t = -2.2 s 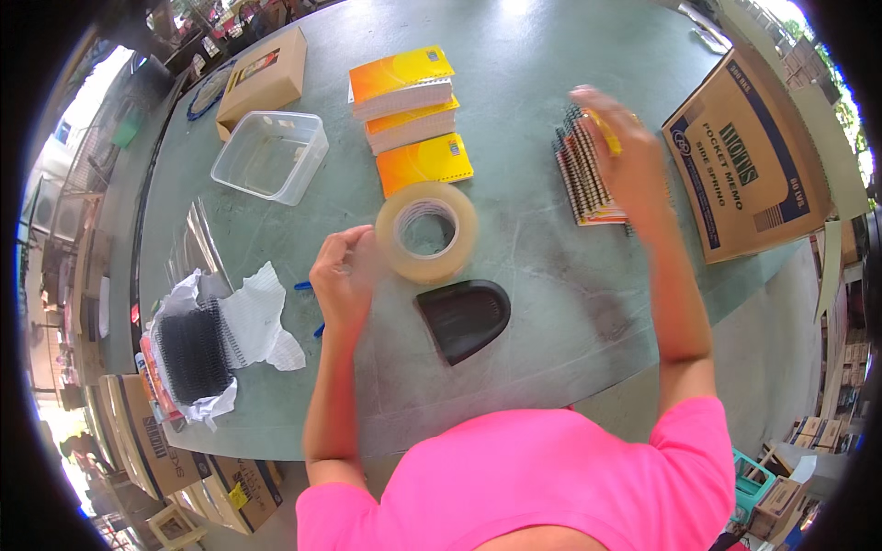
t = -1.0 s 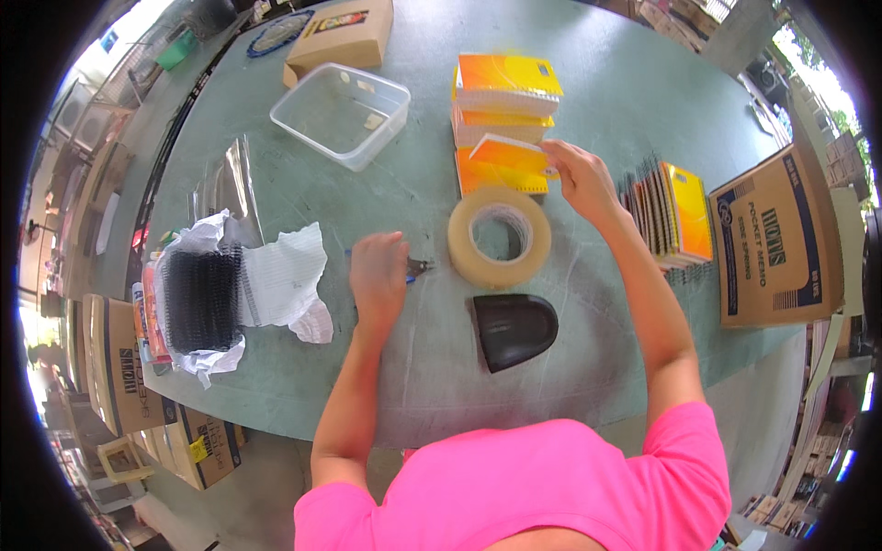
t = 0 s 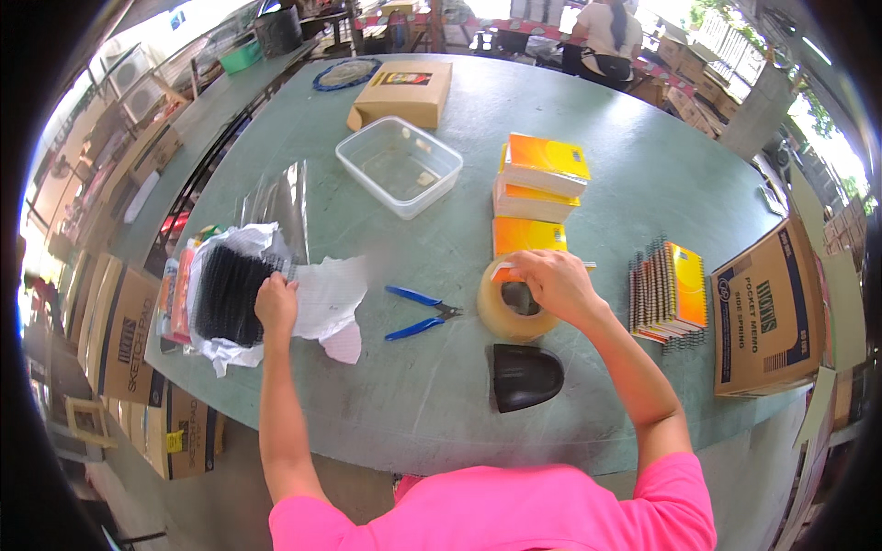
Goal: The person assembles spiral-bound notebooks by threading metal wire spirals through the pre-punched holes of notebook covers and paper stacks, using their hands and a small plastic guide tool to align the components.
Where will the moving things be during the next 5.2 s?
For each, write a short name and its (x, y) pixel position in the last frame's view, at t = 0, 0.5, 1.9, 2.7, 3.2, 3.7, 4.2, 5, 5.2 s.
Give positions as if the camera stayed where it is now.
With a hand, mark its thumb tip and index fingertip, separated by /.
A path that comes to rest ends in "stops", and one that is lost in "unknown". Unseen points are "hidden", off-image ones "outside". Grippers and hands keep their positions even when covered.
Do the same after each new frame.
black plastic guide tool: (526, 376) (526, 376) (526, 376) (488, 277) (508, 295) (525, 299) (547, 262) (526, 380) (526, 380)
yellow-orange notebook: (543, 271) (535, 273) (533, 272) (531, 273) (536, 279) (538, 275) (527, 281) (518, 281) (518, 280)
black wire spiral: (280, 271) hidden (468, 263) (487, 262) (496, 262) (520, 260) (513, 263) (503, 266) (507, 270)
left hand: (288, 284)/(277, 284) (407, 267)/(407, 259) (483, 262)/(481, 252) (483, 281)/(497, 258) (502, 272)/(514, 248) (524, 269)/(538, 250) (552, 241)/(560, 217) outside/(735, 545) outside/(749, 529)
right hand: (521, 273)/(510, 265) (515, 273)/(505, 264) (503, 264)/(505, 254) (555, 272)/(550, 263) (556, 280)/(550, 268) (553, 281)/(549, 268) (544, 293)/(540, 275) stops

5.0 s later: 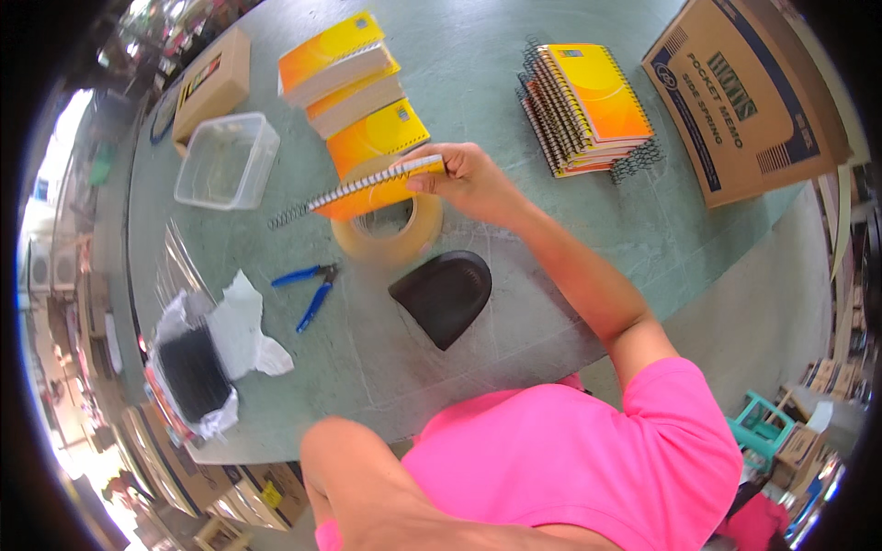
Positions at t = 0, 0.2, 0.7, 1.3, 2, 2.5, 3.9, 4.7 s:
black wire spiral: (342, 191) (347, 193) (357, 194) (338, 201) (327, 206) (360, 194) (374, 163) (366, 182)
right hand: (408, 185)/(395, 168) (407, 185)/(394, 167) (424, 181)/(416, 163) (413, 178)/(399, 162) (412, 181)/(393, 168) (404, 183)/(398, 169) (419, 172)/(405, 156) (423, 180)/(418, 178)

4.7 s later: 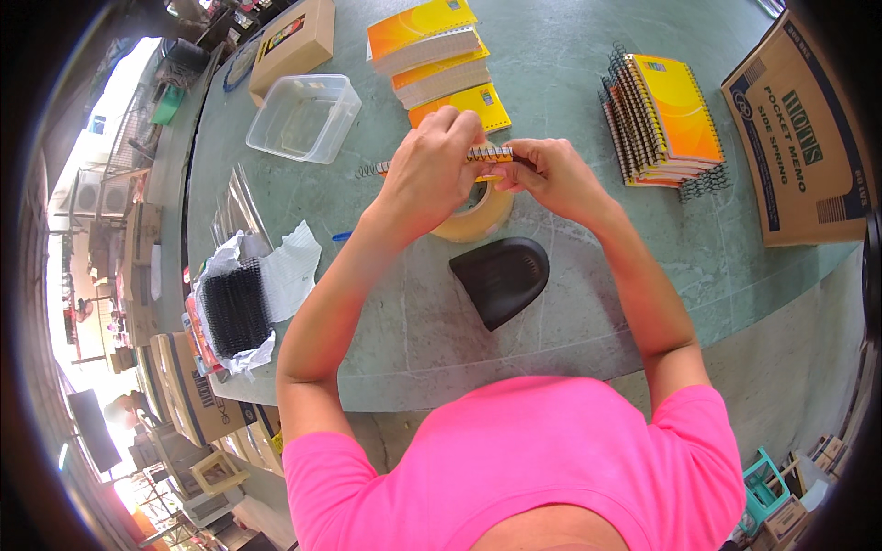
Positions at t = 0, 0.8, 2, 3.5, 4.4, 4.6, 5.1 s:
yellow-orange notebook: (455, 168) (463, 171) (669, 104) stops
yellow-orange notebook: (462, 109) (462, 109) (462, 109) (438, 181) (440, 175) (443, 176) (449, 175)
black wire spiral: (444, 160) (458, 166) (646, 116) stops
black wire spiral: hidden hidden hidden (271, 258) (322, 212) (340, 226) (379, 204)
left hand: (482, 156)/(478, 137) (446, 186)/(450, 160) (369, 208)/(364, 202) (279, 255)/(272, 262) (322, 208)/(326, 197) (333, 212)/(338, 194) (394, 193)/(397, 196)
right hand: (498, 166)/(494, 165) (497, 163)/(492, 138) (517, 136)/(496, 119) (466, 156)/(445, 146) (426, 172)/(422, 165) (425, 176)/(424, 171) (428, 175)/(411, 171)

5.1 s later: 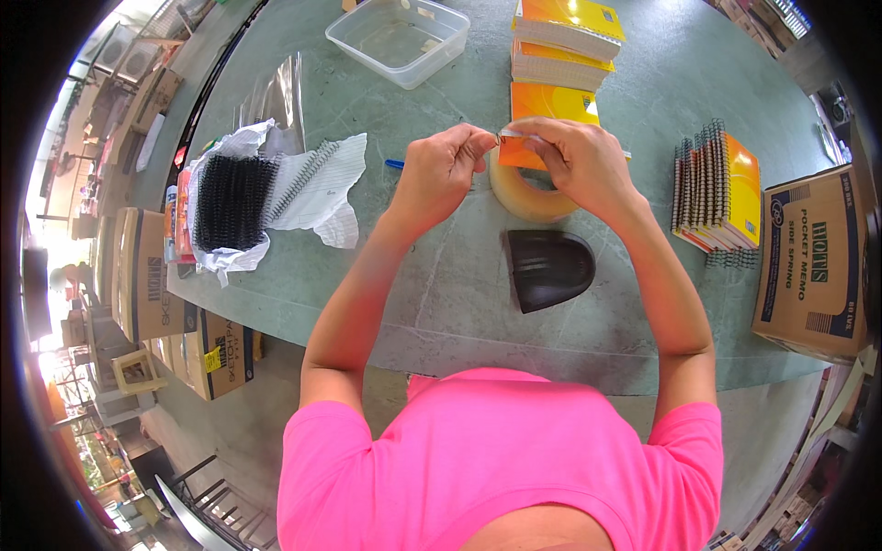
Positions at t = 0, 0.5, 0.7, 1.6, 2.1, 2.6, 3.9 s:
black plastic guide tool: (549, 269) (549, 269) (549, 269) (534, 254) (539, 251) (518, 211) (570, 186)
black wire spiral: (469, 147) (453, 127) (433, 122) (446, 130) (434, 130) (455, 127) (516, 143)
left hand: (493, 144)/(488, 149) (491, 143)/(485, 123) (498, 140)/(495, 121) (575, 326)/(600, 294) (532, 242)/(538, 201) (516, 168)/(543, 138) (566, 156)/(591, 130)
right hand: (531, 144)/(515, 132) (513, 133)/(514, 121) (507, 138)/(510, 123) (554, 138)/(553, 126) (574, 154)/(568, 139) (572, 161)/(566, 146) (572, 175)/(560, 152)

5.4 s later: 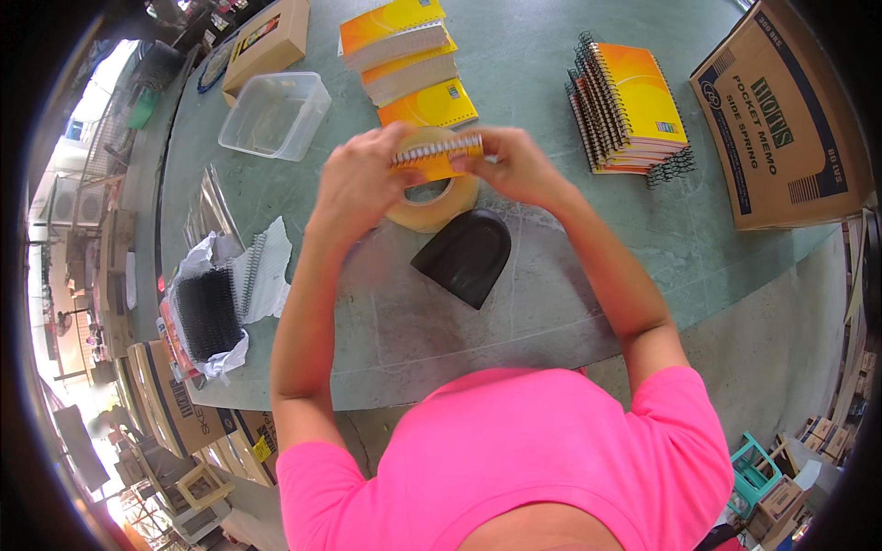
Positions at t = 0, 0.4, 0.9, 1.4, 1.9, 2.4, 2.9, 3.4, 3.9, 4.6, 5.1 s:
yellow-orange notebook: (433, 157) (501, 84) (647, 88) stops
yellow-orange notebook: (427, 109) (427, 109) (427, 109) (427, 109) (424, 74) (412, 154) (418, 147) (421, 151) stops
black wire spiral: (425, 150) (553, 89) (624, 90) (620, 97) stops
black wire spiral: hidden hidden hidden hidden (250, 259) (274, 236) (353, 205) (359, 227) (335, 209) (336, 193) (330, 185)
left hand: (410, 164)/(404, 146) (506, 219)/(499, 171) (471, 214)/(462, 184) (422, 234)/(418, 218) (262, 246)/(261, 245) (276, 215)/(260, 194) (370, 185)/(366, 177) (355, 163)/(367, 169) (373, 176)/(364, 165) (369, 164)/(364, 157) (354, 169)/(346, 156)
right hand: (462, 150)/(459, 146) (530, 93)/(518, 74) (680, 95)/(678, 75) (466, 117)/(448, 109) (474, 69)/(445, 58) (412, 143)/(407, 130) (414, 143)/(399, 136) (423, 151)/(387, 147) (401, 160)/(384, 155) (414, 156)/(395, 151) (383, 151)/(383, 137)

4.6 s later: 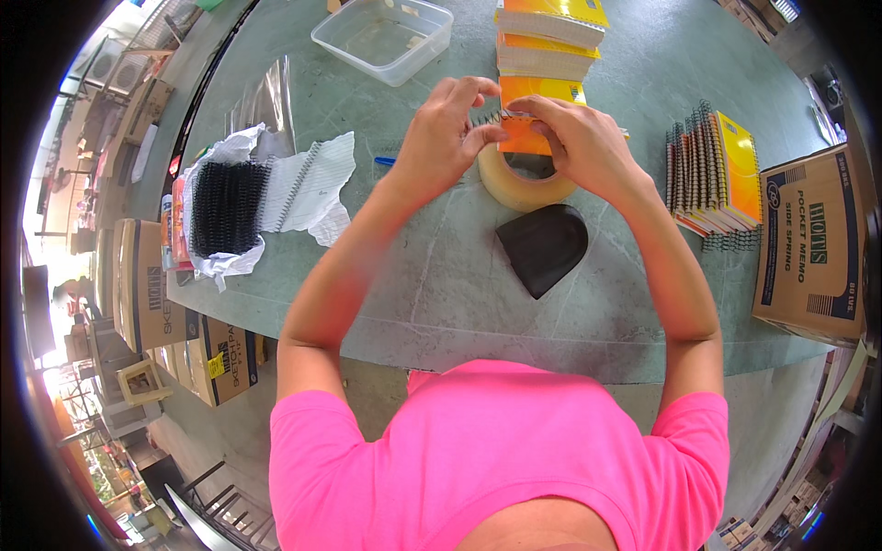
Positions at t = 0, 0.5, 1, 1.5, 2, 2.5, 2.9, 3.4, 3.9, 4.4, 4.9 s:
black plastic guide tool: (543, 248) (543, 248) (538, 257) (517, 161) (549, 172) (573, 170) (553, 265) (540, 258) stops
yellow-orange notebook: (554, 136) (554, 135) (543, 133) (559, 140) (562, 137) (560, 143) (548, 146) (547, 145) (542, 139) (541, 146) (628, 172)
black wire spiral: (448, 132) (445, 122) (434, 109) (453, 97) (517, 110) (524, 119) (536, 133) (540, 128) (541, 120) (543, 130) (633, 144)
left hand: (498, 120)/(489, 111) (479, 118)/(473, 101) (526, 226)/(530, 181) (484, 151)/(515, 102) (519, 133)/(554, 97) (552, 142)/(580, 108) (568, 220)/(594, 197) (609, 160)/(609, 145) (596, 152)/(608, 141) (587, 162)/(600, 147) (598, 132)/(619, 107)
right hand: (536, 133)/(519, 120) (511, 114)/(514, 102) (562, 126)/(560, 109) (578, 142)/(572, 126) (579, 147)/(573, 130) (576, 159)/(566, 139) (578, 153)/(568, 133) (579, 160)/(575, 164) (581, 161)/(583, 166) (571, 166)/(572, 163) (645, 170)/(644, 133)

